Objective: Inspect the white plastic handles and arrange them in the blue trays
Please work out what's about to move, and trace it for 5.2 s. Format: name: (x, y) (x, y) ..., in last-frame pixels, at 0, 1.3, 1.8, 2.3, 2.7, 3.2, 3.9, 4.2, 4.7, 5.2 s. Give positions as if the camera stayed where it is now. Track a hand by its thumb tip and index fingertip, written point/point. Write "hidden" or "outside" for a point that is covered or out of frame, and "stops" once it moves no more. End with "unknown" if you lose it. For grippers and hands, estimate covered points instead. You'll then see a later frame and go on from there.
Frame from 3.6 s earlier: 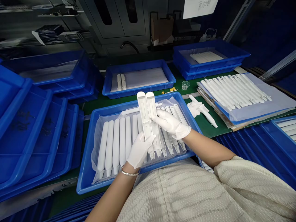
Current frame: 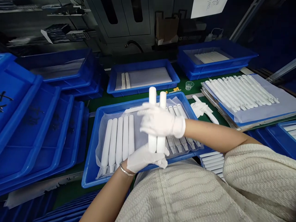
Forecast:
white plastic handle: (152, 120) (154, 121) (154, 119) (152, 119) (146, 118) (152, 134) (154, 127) (155, 124) (158, 131) (153, 121)
white plastic handle: (162, 123) (165, 123) (162, 120) (160, 121) (162, 124) (161, 131) (159, 129) (160, 125) (164, 125) (159, 122)
left hand: (169, 155)/(169, 154) (169, 158)/(171, 154) (167, 138)/(163, 135) (159, 139)/(155, 123) (159, 135)/(155, 127) (153, 128)/(156, 127) (167, 131)/(161, 123) (169, 136)/(161, 128) (148, 131)/(169, 135) (164, 131)/(161, 132)

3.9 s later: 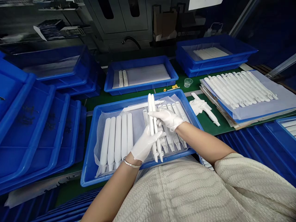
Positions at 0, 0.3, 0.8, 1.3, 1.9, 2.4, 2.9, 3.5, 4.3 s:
white plastic handle: (152, 125) (153, 122) (156, 128) (151, 119) (151, 118) (155, 123) (152, 122) (146, 116) (144, 116)
white plastic handle: (156, 126) (157, 123) (161, 122) (156, 120) (156, 118) (160, 125) (159, 122) (156, 118) (155, 118)
left hand: (165, 129)/(159, 121) (167, 134)/(160, 125) (145, 129)/(167, 133) (162, 129)/(159, 130) (167, 138)/(160, 131) (167, 153)/(160, 144) (163, 150)/(157, 142) (158, 136)/(153, 132) (153, 136)/(149, 136)
right hand: (147, 114)/(152, 117) (149, 110)/(152, 114) (156, 104)/(151, 111) (150, 109)/(149, 112) (145, 124)/(150, 126) (149, 96)/(157, 102) unknown

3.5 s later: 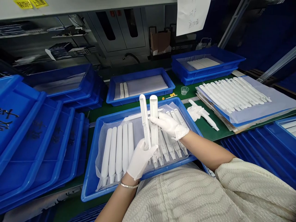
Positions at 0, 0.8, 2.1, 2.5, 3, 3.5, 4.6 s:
white plastic handle: (146, 125) (145, 125) (139, 141) (139, 143) (139, 147) stops
white plastic handle: (154, 126) (154, 126) (145, 143) (144, 144) (145, 146) (145, 146) hidden
white plastic handle: (125, 149) (125, 149) (125, 149) (125, 149) (125, 149) (122, 145) (138, 126)
white plastic handle: (131, 146) (131, 146) (131, 146) (131, 146) (131, 146) (117, 147) (143, 132)
left hand: (159, 144)/(154, 140) (153, 144)/(150, 144) (138, 148)/(136, 140) (140, 150)/(142, 144) (135, 166)/(132, 174) (135, 164)/(133, 174) (157, 151)/(161, 146)
right hand: (149, 118)/(147, 121) (150, 108)/(150, 104) (144, 129)/(144, 127) (135, 124)/(137, 123) (116, 126)/(124, 124) (116, 125)/(123, 124) (137, 104)/(137, 103)

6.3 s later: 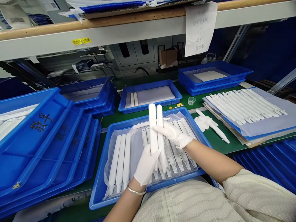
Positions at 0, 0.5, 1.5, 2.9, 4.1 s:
white plastic handle: (154, 134) (148, 135) (156, 137) (156, 136) (156, 141)
left hand: (162, 148)/(158, 149) (159, 147)/(157, 145) (168, 156)/(166, 147) (170, 159)/(164, 145) (167, 167)/(163, 155)
right hand: (153, 128)/(154, 129) (153, 124)/(157, 131) (153, 129)/(156, 135) (151, 132)/(157, 134) unknown

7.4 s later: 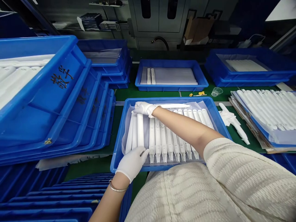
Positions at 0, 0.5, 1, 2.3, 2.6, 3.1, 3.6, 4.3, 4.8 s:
white plastic handle: (135, 133) (135, 133) (140, 131) (175, 131) (170, 123) (170, 124) (169, 121) (179, 126) (182, 129)
white plastic handle: (141, 131) (144, 133) (153, 134) (207, 139) (208, 135) (213, 138) (204, 131) (206, 132) (196, 133)
left hand: (147, 151)/(143, 158) (144, 152)/(142, 159) (141, 141)/(135, 134) (195, 161)/(190, 156) (193, 162)/(188, 151) (190, 165)/(186, 158) (186, 157)/(186, 154) (198, 169)/(197, 153) (203, 169)/(201, 153)

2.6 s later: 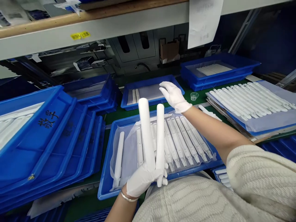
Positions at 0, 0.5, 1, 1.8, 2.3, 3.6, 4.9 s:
white plastic handle: (147, 136) (147, 136) (146, 134) (156, 136) (157, 139) (151, 135) (157, 141)
left hand: (165, 169)/(167, 159) (164, 172)/(166, 166) (160, 165)/(165, 162) (171, 175)/(175, 159) (171, 173)/(176, 158) (158, 148)/(158, 146) (148, 144)/(169, 148)
right hand: (160, 90)/(157, 88) (156, 113)/(160, 116) unknown

